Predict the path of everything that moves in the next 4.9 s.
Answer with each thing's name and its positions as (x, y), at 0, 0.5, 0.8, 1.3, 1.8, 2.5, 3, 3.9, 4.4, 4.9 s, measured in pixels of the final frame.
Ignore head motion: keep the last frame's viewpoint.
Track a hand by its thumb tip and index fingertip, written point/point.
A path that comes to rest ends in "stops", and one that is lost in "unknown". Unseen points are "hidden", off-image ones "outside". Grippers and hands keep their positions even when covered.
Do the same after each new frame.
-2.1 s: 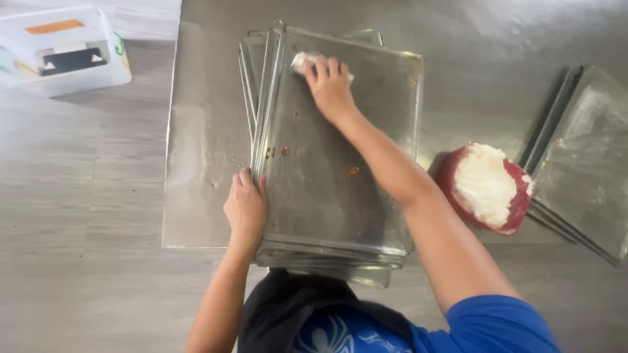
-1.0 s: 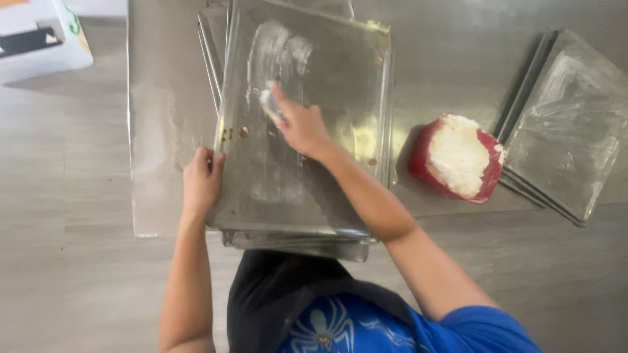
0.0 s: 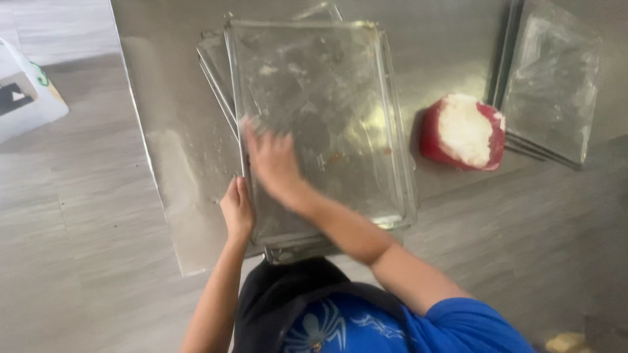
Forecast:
grease-covered hand brush: (252, 127) (263, 194) (410, 173) (405, 155) (581, 197) (567, 149) (508, 144) (320, 187) (326, 194) (417, 53)
red tub of white shortening: (463, 132) (463, 132) (463, 132) (463, 132) (463, 132) (463, 132) (489, 153) (503, 152) stops
metal baking tray: (316, 129) (321, 117) (319, 123) (308, 117) (474, 77) (603, 105) stops
metal baking tray: hidden hidden hidden hidden (471, 174) (471, 174) (471, 174) (365, 146) (363, 139) (363, 141)
left hand: (243, 178)/(248, 189) (231, 189)/(260, 195) (245, 191)/(266, 196) (265, 192)/(257, 191) (450, 129)/(442, 115) (474, 99)/(483, 77) (303, 225)/(275, 225) (302, 208)/(292, 209) (306, 208)/(297, 189) (305, 216)/(297, 191)
right hand: (260, 141)/(251, 114) (285, 211)/(276, 184) (401, 189)/(410, 162) (404, 159)/(419, 132) (584, 205)/(621, 185) (562, 156)/(594, 127) (519, 156)/(512, 126) (343, 188)/(316, 189) (342, 199)/(321, 184) (407, 64)/(416, 34)

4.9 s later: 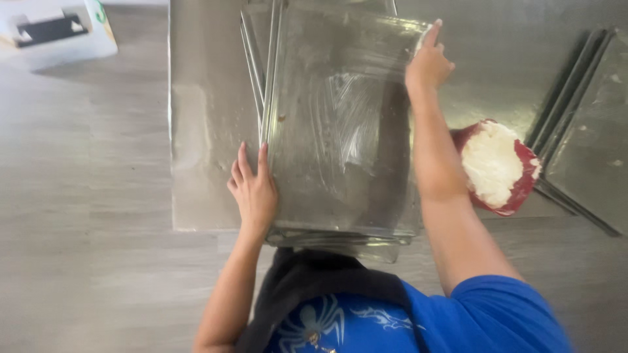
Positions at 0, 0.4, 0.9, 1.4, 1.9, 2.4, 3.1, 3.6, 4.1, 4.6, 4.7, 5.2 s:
grease-covered hand brush: (424, 41) (364, 124) (373, 190) (367, 158) (429, 165) (551, 193) (587, 181) (483, 183) (305, 196) (292, 216) (278, 165) (280, 181)
red tub of white shortening: (494, 167) (494, 167) (494, 167) (494, 167) (494, 167) (494, 167) (494, 167) (447, 183) (499, 194) stops
metal baking tray: (343, 123) (343, 123) (343, 123) (343, 123) (348, 131) (482, 142) (618, 169) stops
metal baking tray: hidden hidden hidden hidden hidden (339, 176) (339, 176) (339, 176) (345, 142) (343, 138) (342, 134) (338, 131)
left hand: (266, 176)/(263, 147) (269, 175)/(264, 150) (282, 177)/(275, 153) (275, 184)/(273, 160) (289, 170)/(283, 172) (419, 161)/(398, 143) (535, 189)/(527, 151) (374, 213)/(366, 189) (267, 182)/(249, 172) (260, 182)/(264, 187) stops
right hand: (411, 51)/(426, 20) (371, 135)/(361, 143) (371, 205)/(389, 178) (365, 168)/(381, 144) (427, 163)/(452, 148) (550, 189)/(597, 179) (580, 186)/(627, 169) (485, 200)/(485, 164) (331, 202)/(305, 192) (300, 210)/(273, 211) (303, 167)/(276, 165) (302, 190)/(275, 177)

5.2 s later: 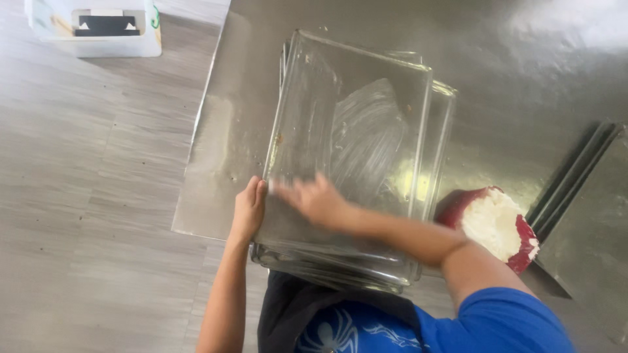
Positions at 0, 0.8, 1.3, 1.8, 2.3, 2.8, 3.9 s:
grease-covered hand brush: (279, 187) (309, 181) (307, 209) (482, 278) outside (568, 276) (475, 178)
metal baking tray: (343, 149) (354, 154) (353, 176) (372, 187) (610, 232) outside outside
metal baking tray: hidden hidden hidden hidden (330, 167) (330, 167) (410, 189)
left hand: (261, 182)/(260, 191) (254, 185)/(267, 197) (244, 192)/(267, 201) (287, 238)/(285, 199) (566, 220)/(557, 210) (567, 220)/(575, 216) (335, 219)/(325, 226)
right hand: (298, 200)/(274, 183) (315, 197)/(314, 175) (312, 231)/(317, 203) (477, 286)/(522, 270) outside (571, 279)/(598, 257) (451, 186)/(445, 180)

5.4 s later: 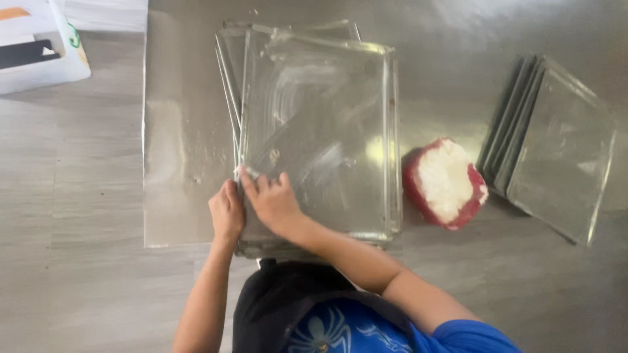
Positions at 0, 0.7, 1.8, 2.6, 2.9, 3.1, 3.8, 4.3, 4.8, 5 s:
grease-covered hand brush: (248, 175) (339, 185) (582, 275) (431, 179) (359, 145) (292, 190) (309, 40) (290, 62) (268, 161) (393, 138)
red tub of white shortening: (444, 183) (444, 183) (444, 183) (447, 185) (471, 199) stops
metal baking tray: (316, 137) (311, 137) (576, 168) (591, 164) stops
metal baking tray: hidden hidden (351, 158) (351, 158) (351, 158) (349, 157) (345, 155) (342, 147) (348, 157) (348, 160)
left hand: (229, 178)/(238, 187) (222, 182)/(235, 193) (526, 187)/(527, 170) (320, 185)/(308, 172) (265, 191)/(241, 185) (265, 193)/(252, 186) (259, 191)/(253, 198) (260, 186)/(253, 191) (262, 184)/(256, 192) (265, 186)/(261, 195)
right hand: (264, 169)/(254, 140) (333, 198)/(343, 177) (587, 281)/(610, 264) (430, 190)/(435, 159) (364, 163)/(368, 132) (318, 180)/(300, 164) (319, 65)/(302, 32) (301, 85)/(296, 48) (293, 152)/(296, 130) (379, 143)/(395, 124)

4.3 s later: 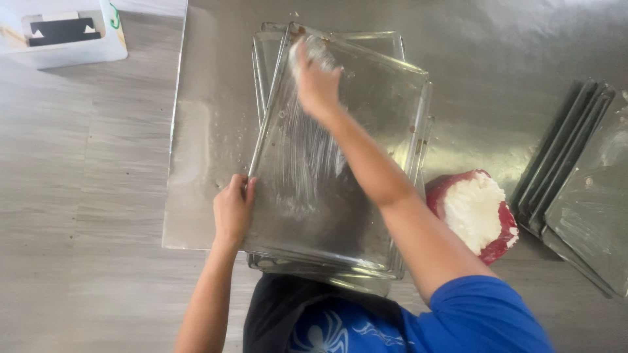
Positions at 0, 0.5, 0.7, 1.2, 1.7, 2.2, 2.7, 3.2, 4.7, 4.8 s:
grease-covered hand brush: (298, 59) (264, 155) (395, 146) (375, 212) (344, 184) (493, 289) outside (541, 215) (346, 76) (360, 43)
red tub of white shortening: (473, 214) (473, 214) (473, 214) (473, 214) (473, 214) (473, 214) (473, 214) (516, 209) (508, 212) (508, 212)
metal baking tray: (334, 149) (339, 155) (340, 155) (337, 153) (339, 158) (399, 176) (616, 191) outside stops
metal baking tray: hidden hidden hidden hidden hidden hidden (468, 205) (468, 205) (395, 163) (395, 161)
left hand: (253, 179)/(246, 184) (255, 177)/(250, 184) (259, 180)/(254, 189) (237, 178)/(261, 192) (237, 183)/(250, 192) (329, 241)/(329, 219) (586, 187)/(580, 175) (524, 194)/(530, 183) (305, 194)/(303, 207) (304, 194)/(304, 205)
right hand: (308, 83)/(306, 45) (290, 149)/(296, 128) (379, 150)/(398, 132) (365, 228)/(384, 202) (338, 208)/(357, 178) (495, 293)/(528, 269) outside (531, 230)/(568, 211) (373, 93)/(344, 69) (371, 74)/(349, 43)

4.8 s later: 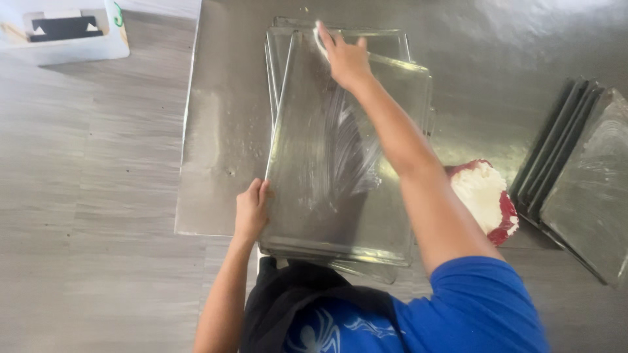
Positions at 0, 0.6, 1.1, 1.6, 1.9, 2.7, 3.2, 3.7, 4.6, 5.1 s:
grease-covered hand brush: (321, 39) (358, 54) (298, 162) (279, 195) (398, 197) outside (594, 275) (519, 218) (352, 205) (371, 53)
red tub of white shortening: (477, 201) (477, 201) (477, 201) (477, 201) (477, 201) (477, 201) (477, 201) (532, 235) (548, 228) (548, 228)
metal baking tray: (345, 147) (347, 147) (343, 148) (337, 144) (331, 141) (604, 199) outside stops
metal baking tray: hidden hidden hidden hidden hidden (297, 139) (297, 139) (297, 139) (388, 158) (381, 150)
left hand: (266, 181)/(267, 193) (276, 181)/(270, 194) (252, 170)/(260, 183) (226, 170)/(256, 182) (263, 186)/(256, 184) (574, 200)/(575, 189) (568, 209)/(574, 202) (349, 217)/(337, 208) (330, 197)/(326, 202) (327, 195)/(321, 209)
right hand: (334, 69)/(310, 39) (357, 72)/(369, 41) (310, 182)/(304, 152) (287, 222)/(294, 186) (393, 214)/(413, 193) outside (592, 279)/outside (525, 233)/(529, 200) (358, 211)/(339, 202) (382, 72)/(383, 30)

